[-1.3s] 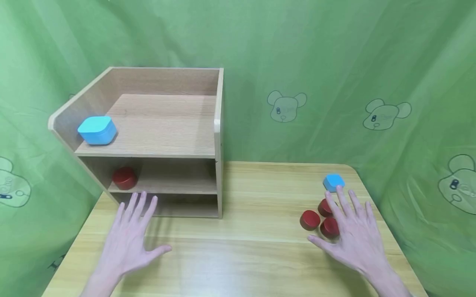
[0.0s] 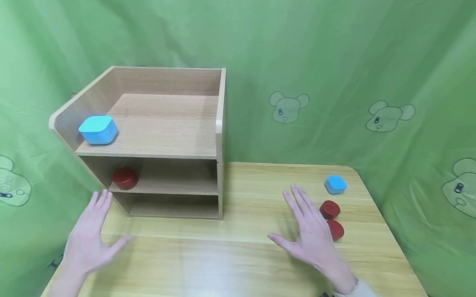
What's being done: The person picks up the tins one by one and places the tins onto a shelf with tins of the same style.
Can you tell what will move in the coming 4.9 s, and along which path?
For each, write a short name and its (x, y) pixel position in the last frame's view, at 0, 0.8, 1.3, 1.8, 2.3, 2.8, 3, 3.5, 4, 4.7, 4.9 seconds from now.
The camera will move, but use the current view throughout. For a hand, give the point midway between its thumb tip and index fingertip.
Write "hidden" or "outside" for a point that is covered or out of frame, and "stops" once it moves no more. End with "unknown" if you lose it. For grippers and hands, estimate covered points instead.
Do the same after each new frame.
wooden shelf: (153, 139) (153, 139) (153, 139) (153, 139) (152, 138) (158, 139) (164, 139) (181, 140) (194, 140) (216, 141) (222, 141)
left hand: (135, 213) (109, 191) (112, 183) (116, 182) (117, 181) (123, 183) (127, 183) (140, 184) (153, 187) (171, 186) (175, 186)
right hand: (289, 211) (250, 194) (235, 184) (230, 178) (231, 176) (238, 177) (243, 177) (256, 178) (269, 179) (288, 181) (292, 182)

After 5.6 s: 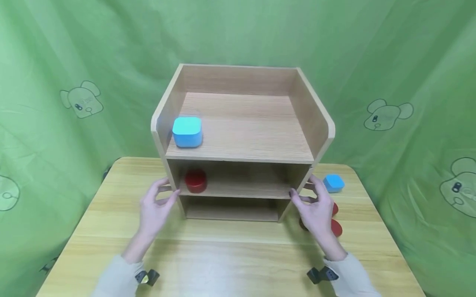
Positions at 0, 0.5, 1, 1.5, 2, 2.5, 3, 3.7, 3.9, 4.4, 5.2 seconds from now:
round red tin: (336, 229) (336, 229) (336, 229) (336, 229) (336, 229) (336, 229) (332, 230) (339, 235) (340, 237) (331, 238) (303, 235)
right hand: (307, 182) (311, 185) (324, 202) (338, 219) (343, 227) (345, 227) (341, 227) (348, 233) (348, 234) (339, 234) (310, 230)

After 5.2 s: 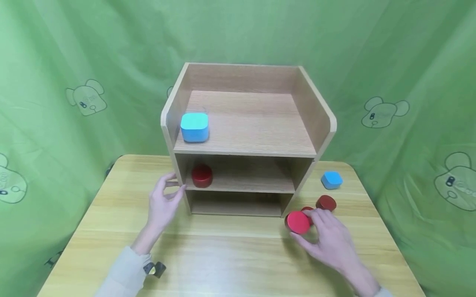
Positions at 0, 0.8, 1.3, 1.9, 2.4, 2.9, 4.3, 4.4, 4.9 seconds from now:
round red tin: (298, 223) (267, 214) (256, 203) (234, 195) (230, 187) (227, 181) (225, 177) stops
right hand: (308, 223) (278, 214) (266, 203) (247, 197) (242, 188) (240, 183) (257, 184) (262, 187) (285, 201)

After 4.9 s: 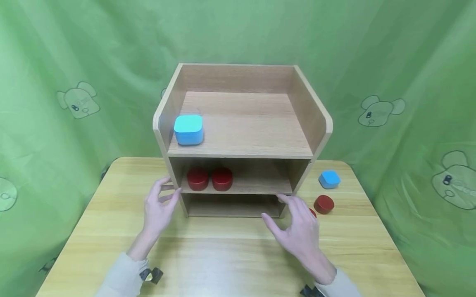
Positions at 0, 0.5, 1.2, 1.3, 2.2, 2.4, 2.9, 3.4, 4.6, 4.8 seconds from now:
round red tin: (313, 214) (313, 214) (313, 214) (313, 214) (306, 217) (306, 217) (307, 221) (304, 225) (274, 228) (269, 224)
right hand: (282, 203) (308, 210) (322, 213) (322, 213) (318, 215) (317, 215) (318, 218) (315, 222) (286, 228) (281, 223)

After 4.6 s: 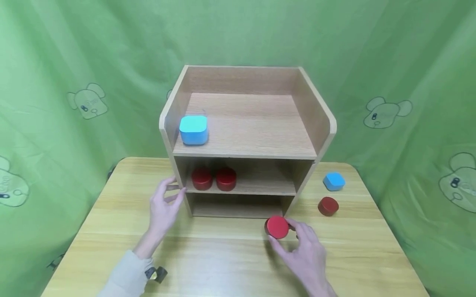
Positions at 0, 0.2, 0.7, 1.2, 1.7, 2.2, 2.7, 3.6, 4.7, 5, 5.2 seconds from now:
round red tin: (277, 228) (272, 223) (262, 210) (252, 199) (251, 190) (249, 185) (250, 182) stops
right hand: (290, 228) (285, 224) (273, 211) (264, 199) (263, 191) (261, 186) (262, 181) (281, 192) (323, 206) (327, 208) (330, 208)

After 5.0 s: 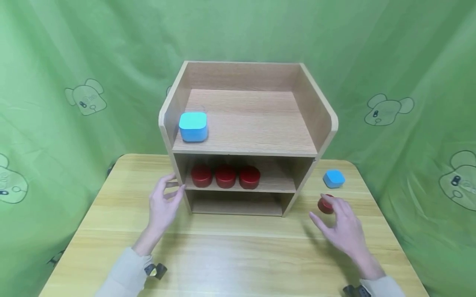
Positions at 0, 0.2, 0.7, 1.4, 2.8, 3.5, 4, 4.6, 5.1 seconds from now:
round red tin: (326, 204) (326, 204) (326, 204) (328, 203) (328, 204) (326, 206) (323, 209) (315, 211) (306, 213)
right hand: (327, 205) (330, 205) (337, 201) (339, 201) (339, 203) (339, 207) (335, 210) (326, 213) (316, 214)

